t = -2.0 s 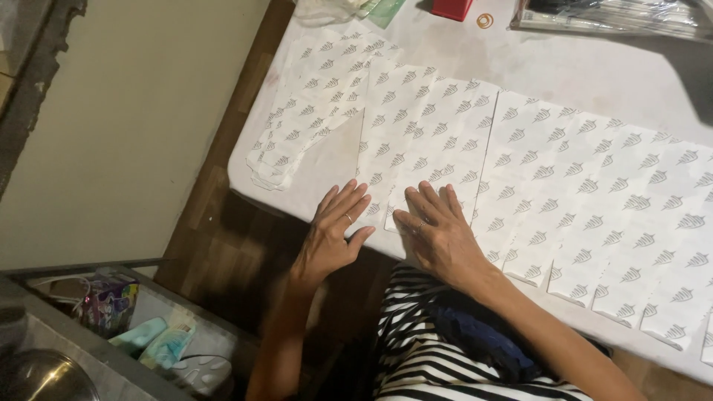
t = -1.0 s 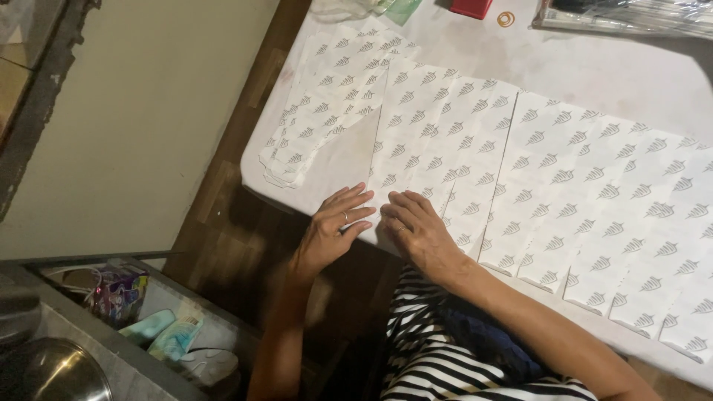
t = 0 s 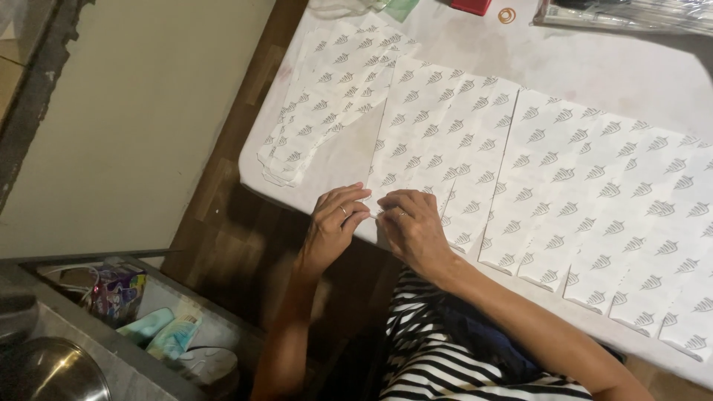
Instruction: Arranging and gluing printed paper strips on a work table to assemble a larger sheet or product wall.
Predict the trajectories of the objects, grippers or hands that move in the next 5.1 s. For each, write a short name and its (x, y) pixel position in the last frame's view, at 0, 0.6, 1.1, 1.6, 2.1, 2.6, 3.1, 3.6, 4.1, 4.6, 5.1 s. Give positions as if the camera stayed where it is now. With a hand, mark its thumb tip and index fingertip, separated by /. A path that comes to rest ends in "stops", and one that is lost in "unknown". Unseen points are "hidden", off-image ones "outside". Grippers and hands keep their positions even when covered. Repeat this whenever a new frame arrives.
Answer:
white printed paper sleeve: hidden hidden hidden (317, 90) (321, 81) (327, 80) (372, 107) (364, 114) (364, 125) (361, 121) (361, 119)
pile of white printed paper sleeves: (317, 102) (317, 102) (317, 102) (313, 96) (304, 98) (303, 91) (305, 103) stops
left hand: (370, 213)/(367, 213) (368, 207)/(372, 203) (334, 146)/(283, 89) (321, 129)/(289, 99) (312, 122)/(306, 122) (313, 117)/(303, 126) (357, 164)/(356, 155) (338, 179)/(337, 165) (337, 199)/(339, 183) (336, 202)/(339, 194) (338, 194)/(332, 194)
right hand: (382, 217)/(383, 220) (388, 220)/(389, 220) (387, 217)/(388, 216) (385, 217)/(390, 217) (385, 217)/(389, 217) (384, 218)/(388, 218) (386, 217)/(388, 217) (386, 215)/(384, 217) (371, 212)/(368, 215) (352, 207)/(349, 203) (356, 206)/(351, 203)

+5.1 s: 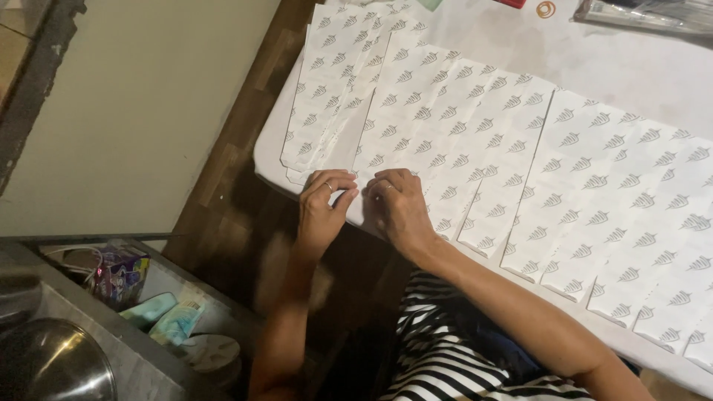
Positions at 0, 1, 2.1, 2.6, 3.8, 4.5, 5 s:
white printed paper sleeve: (393, 114) (592, 124) stops
left hand: (360, 190)/(354, 190) (341, 159)/(315, 131) outside outside outside outside outside
right hand: (377, 203)/(372, 200) (368, 222)/(370, 218) outside outside outside outside outside

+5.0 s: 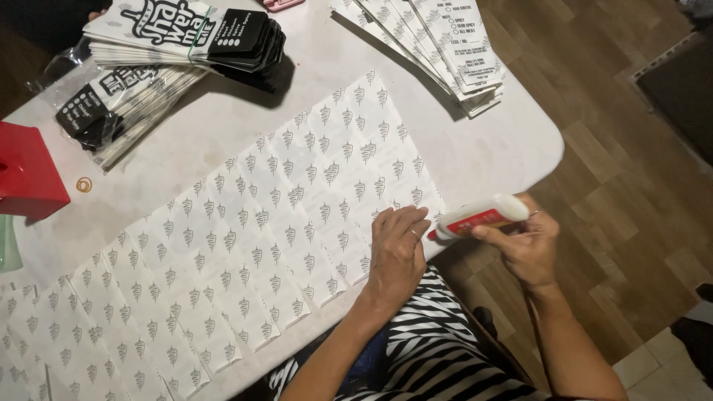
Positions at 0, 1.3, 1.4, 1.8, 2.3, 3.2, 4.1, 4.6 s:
white glue bottle with red cap: (480, 217) (429, 238) (444, 230) (434, 236) (464, 225) (414, 245) (414, 243) (346, 281)
left hand: (417, 232)/(428, 225) (404, 272)/(392, 240) (403, 267)/(392, 240) (388, 249)/(392, 241) (362, 260)/(368, 254) (363, 283)/(353, 267) (319, 292)/(320, 287) (334, 319)/(317, 291)
right hand: (477, 227)/(497, 206) (430, 251)/(438, 225) (444, 242)/(454, 217) (434, 248)/(444, 225) (465, 235)/(481, 211) (416, 257)/(420, 234) (414, 254)/(425, 228) (350, 297)/(350, 270)

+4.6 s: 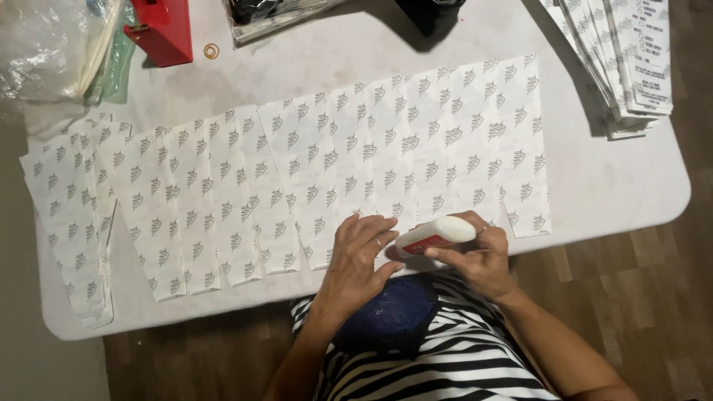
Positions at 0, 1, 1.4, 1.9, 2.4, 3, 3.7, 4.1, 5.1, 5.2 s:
white glue bottle with red cap: (432, 236) (467, 232) (431, 233) (381, 242) (399, 238) (419, 230) (342, 247) (371, 240) (313, 248) (305, 249)
left hand: (402, 267)/(397, 235) (385, 238)/(395, 235) (358, 258)/(355, 246) (354, 273)/(352, 248) (350, 253)/(353, 246) (317, 252)/(321, 246) (318, 281)/(315, 255) (316, 265)/(317, 251) (272, 279)/(269, 260) (270, 285)/(267, 261)
right hand: (430, 252)/(441, 227) (467, 245)/(480, 222) (432, 246)/(447, 220) (378, 257)/(386, 234) (399, 252)/(406, 229) (414, 247)/(429, 222) (340, 263)/(347, 240) (369, 256)/(380, 233) (311, 265)/(318, 239) (303, 267)/(308, 242)

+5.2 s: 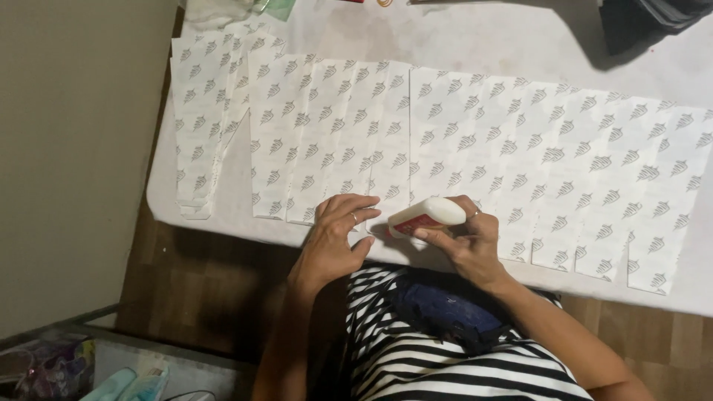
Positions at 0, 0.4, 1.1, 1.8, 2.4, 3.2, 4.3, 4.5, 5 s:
white glue bottle with red cap: (423, 218) (420, 215) (416, 216) (367, 210) (377, 207) (373, 199) (318, 196) (299, 200) (327, 188)
left hand: (371, 239)/(379, 216) (372, 237)/(378, 215) (356, 216)/(376, 215) (333, 239)/(337, 208) (330, 227)/(336, 206) (295, 208)/(298, 199) (290, 221)/(294, 206) (282, 220)/(292, 208) (264, 204)/(265, 197)
right hand: (414, 235)/(429, 213) (411, 231)/(425, 210) (414, 228)/(424, 204) (367, 225)/(379, 199) (376, 221)/(387, 196) (375, 211)/(388, 187) (328, 210)/(338, 184) (310, 212)/(318, 187) (336, 203)/(347, 180)

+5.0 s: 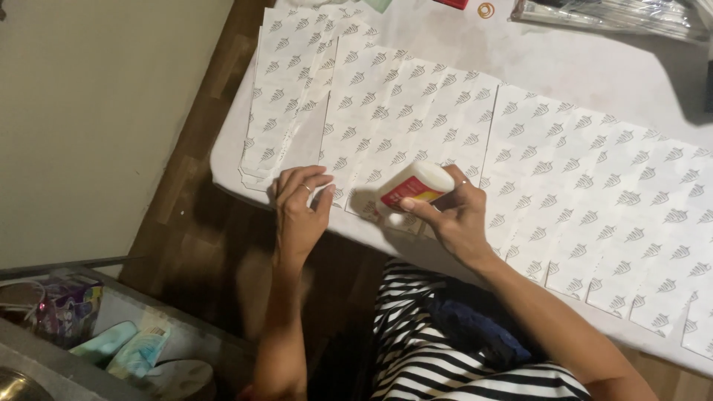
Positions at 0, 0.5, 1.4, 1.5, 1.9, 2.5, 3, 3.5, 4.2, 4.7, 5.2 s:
white glue bottle with red cap: (411, 188) (346, 178) (339, 176) (329, 175) (407, 182) outside outside stops
left hand: (330, 191)/(334, 184) (317, 210)/(321, 190) (309, 199)/(319, 187) (305, 199)/(316, 192) (297, 210)/(320, 196) (383, 248)/(377, 226) (687, 335)/(707, 320) (710, 340)/outside (705, 324)/(682, 324) (691, 322)/(694, 322) (701, 323)/(699, 316)
right hand: (406, 205)/(423, 184) (346, 193)/(359, 171) (340, 190)/(353, 169) (330, 189)/(343, 167) (387, 198)/(402, 177) outside outside outside outside outside outside

